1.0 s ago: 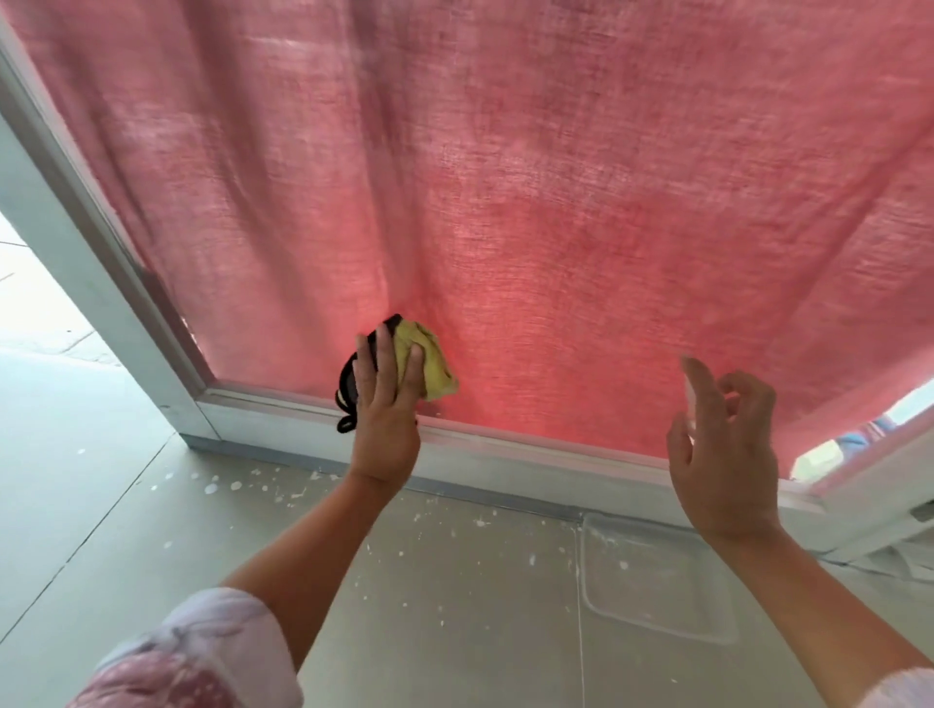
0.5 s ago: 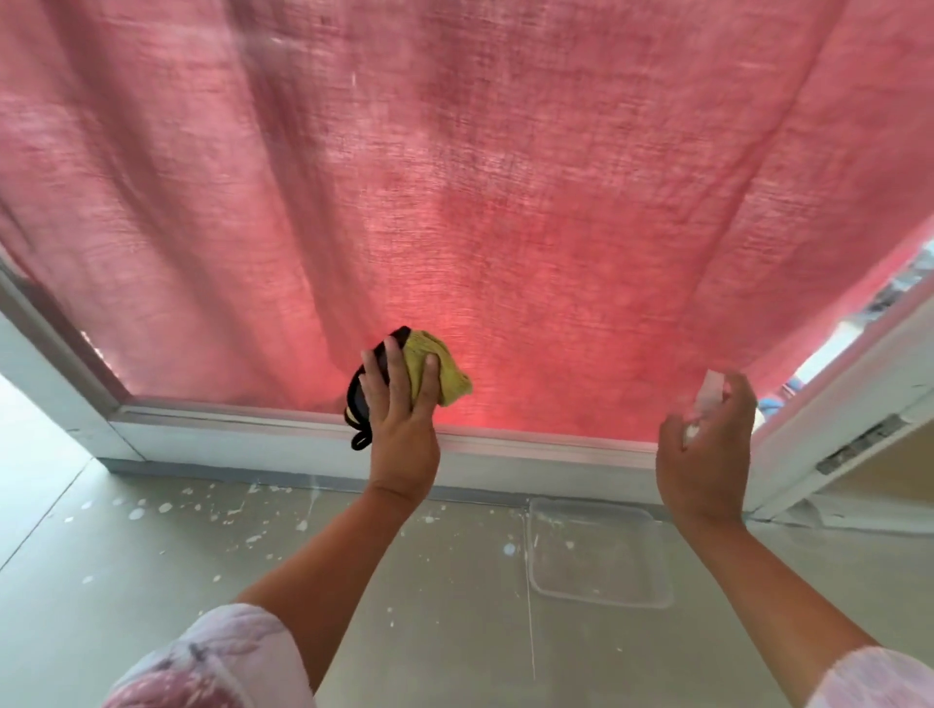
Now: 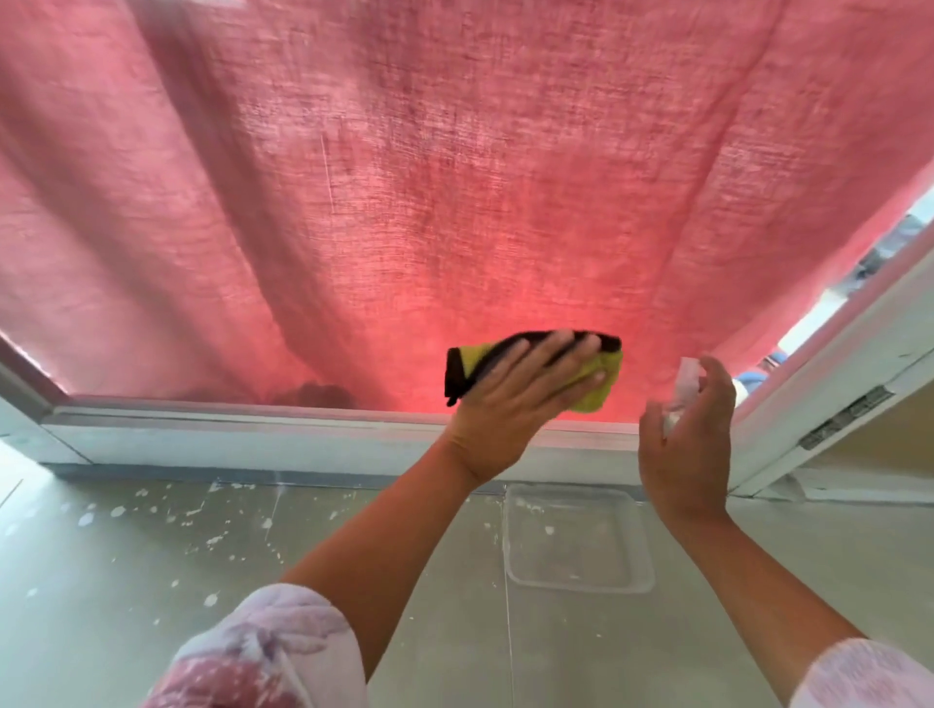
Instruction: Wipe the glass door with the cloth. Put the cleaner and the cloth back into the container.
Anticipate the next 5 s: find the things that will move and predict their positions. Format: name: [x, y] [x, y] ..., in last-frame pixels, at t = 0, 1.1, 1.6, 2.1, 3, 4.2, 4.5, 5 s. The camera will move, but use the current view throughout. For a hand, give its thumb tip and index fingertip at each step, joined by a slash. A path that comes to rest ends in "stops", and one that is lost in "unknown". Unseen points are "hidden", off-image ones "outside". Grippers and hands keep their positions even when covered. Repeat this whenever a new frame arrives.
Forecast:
yellow cloth with black trim: [534, 371] [406, 406] [244, 398] [371, 392] [263, 329] [519, 418] [558, 446] [543, 511]
small clear spray bottle: [680, 400] [602, 405] [586, 404] [584, 405] [583, 384] [615, 443] [622, 479] [630, 483]
left hand: [531, 380]/[597, 361] [385, 414]/[465, 405] [238, 415]/[315, 385] [352, 402]/[430, 388] [319, 331]/[241, 304] [475, 426]/[546, 384] [531, 449]/[533, 384] [569, 496]/[546, 477]
right hand: [659, 401]/[703, 356] [579, 411]/[609, 365] [568, 411]/[596, 363] [564, 414]/[590, 364] [565, 383]/[590, 338] [571, 421]/[599, 416] [594, 424]/[564, 436] [575, 465]/[584, 454]

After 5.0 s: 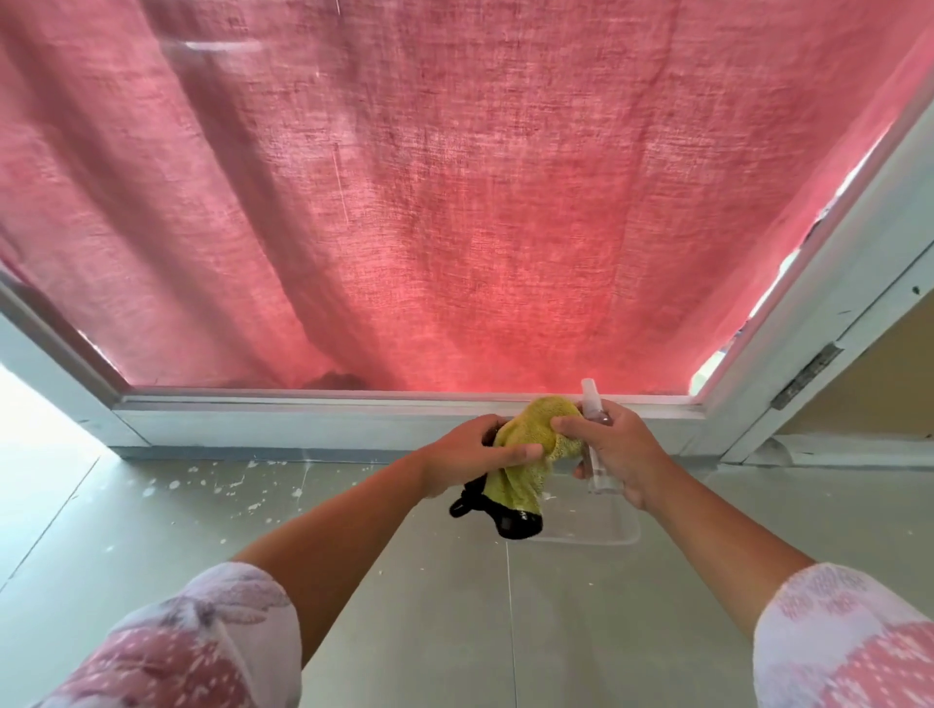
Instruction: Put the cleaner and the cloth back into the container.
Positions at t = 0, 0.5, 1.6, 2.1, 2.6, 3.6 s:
yellow cloth with black trim: [521, 460] [449, 382] [424, 455] [521, 439] [562, 497] [567, 494]
small clear spray bottle: [598, 436] [487, 351] [490, 410] [609, 434] [632, 493] [463, 457]
left hand: [544, 449]/[529, 438] [397, 408]/[386, 385] [406, 418]/[415, 436] [492, 444]/[482, 428] [532, 475]/[512, 456] [416, 466]/[412, 450]
right hand: [551, 423]/[560, 415] [460, 345]/[477, 343] [451, 416]/[457, 400] [567, 439]/[575, 415] [604, 503]/[619, 486] [452, 447]/[457, 453]

